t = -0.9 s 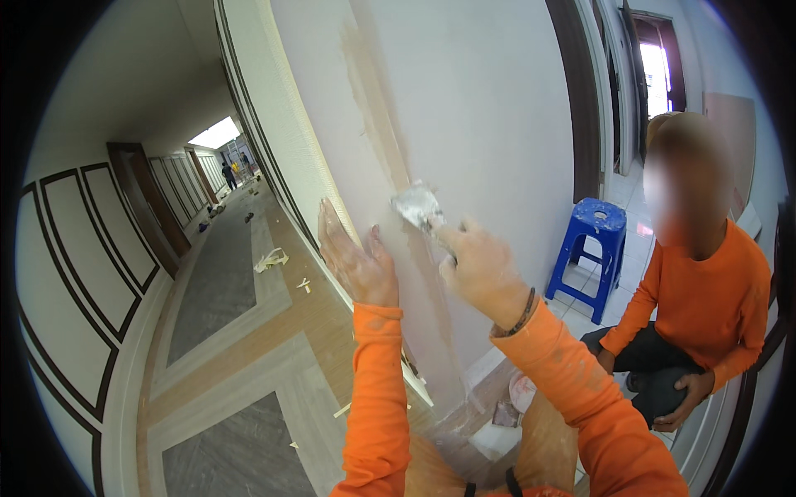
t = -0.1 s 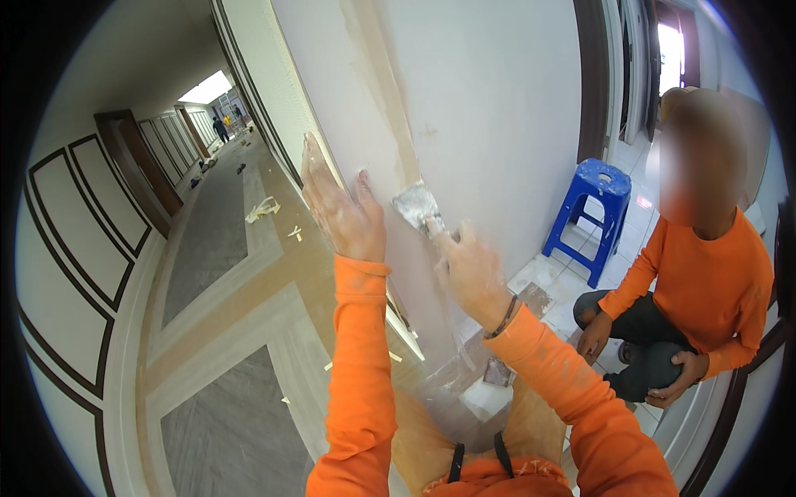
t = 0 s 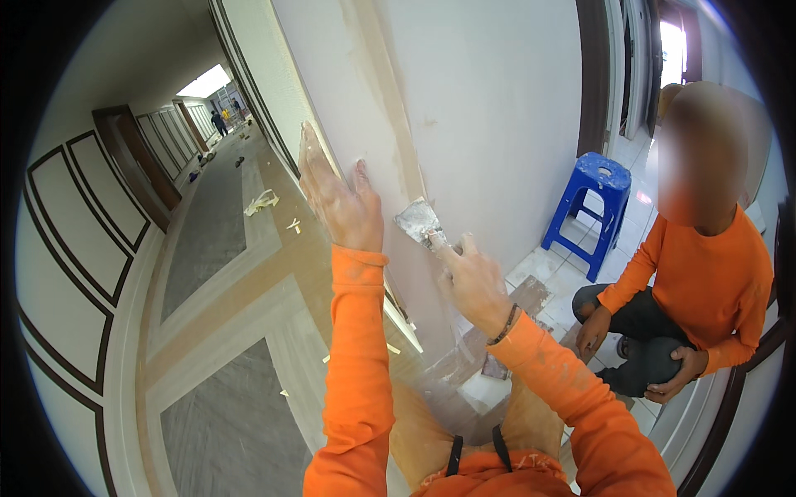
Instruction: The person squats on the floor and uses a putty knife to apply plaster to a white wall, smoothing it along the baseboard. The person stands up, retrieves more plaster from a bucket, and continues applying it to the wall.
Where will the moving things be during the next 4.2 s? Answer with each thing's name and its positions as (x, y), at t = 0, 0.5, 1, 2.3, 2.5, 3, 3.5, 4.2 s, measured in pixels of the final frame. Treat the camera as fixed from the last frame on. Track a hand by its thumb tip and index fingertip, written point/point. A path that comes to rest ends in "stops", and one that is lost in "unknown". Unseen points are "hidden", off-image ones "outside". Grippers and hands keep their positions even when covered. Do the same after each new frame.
plaster-covered putty knife: (428, 231) (422, 168) (416, 126) (433, 210) (421, 127) (430, 196) (409, 106) (428, 179)
right hand: (452, 267)/(437, 233) (440, 210)/(429, 173) (439, 172)/(425, 127) (451, 245)/(437, 207) (451, 174)/(433, 127) (456, 235)/(438, 196) (444, 146)/(420, 105) (447, 219)/(433, 179)

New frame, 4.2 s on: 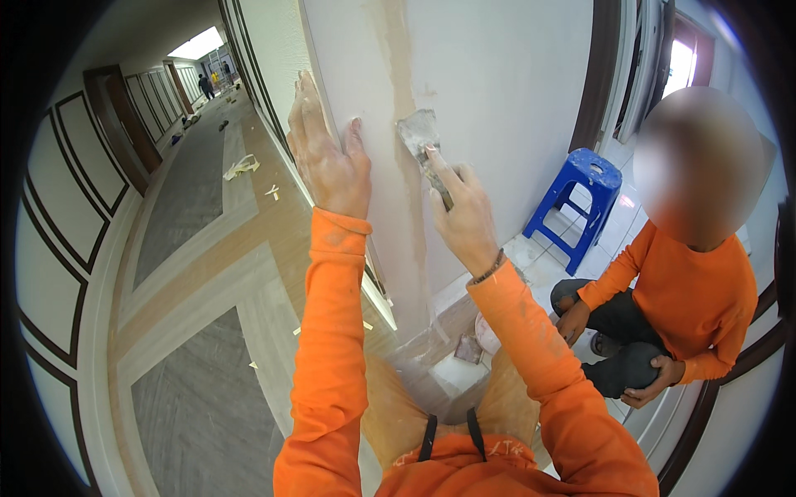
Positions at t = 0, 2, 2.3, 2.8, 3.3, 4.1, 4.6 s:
plaster-covered putty knife: (425, 149) (437, 238) (423, 202) (428, 171) (418, 166) (429, 238) (441, 180)
left hand: (355, 120)/(310, 80) (356, 124)/(309, 87) (358, 119)/(314, 88) (356, 123)/(314, 85) (354, 117)/(322, 95) (357, 115)/(316, 83) (357, 121)/(316, 88)
right hand: (440, 193)/(431, 150) (448, 272)/(442, 238) (436, 240)/(428, 208) (443, 217)/(435, 168) (444, 209)/(426, 160) (435, 271)/(431, 237) (450, 221)/(444, 175)

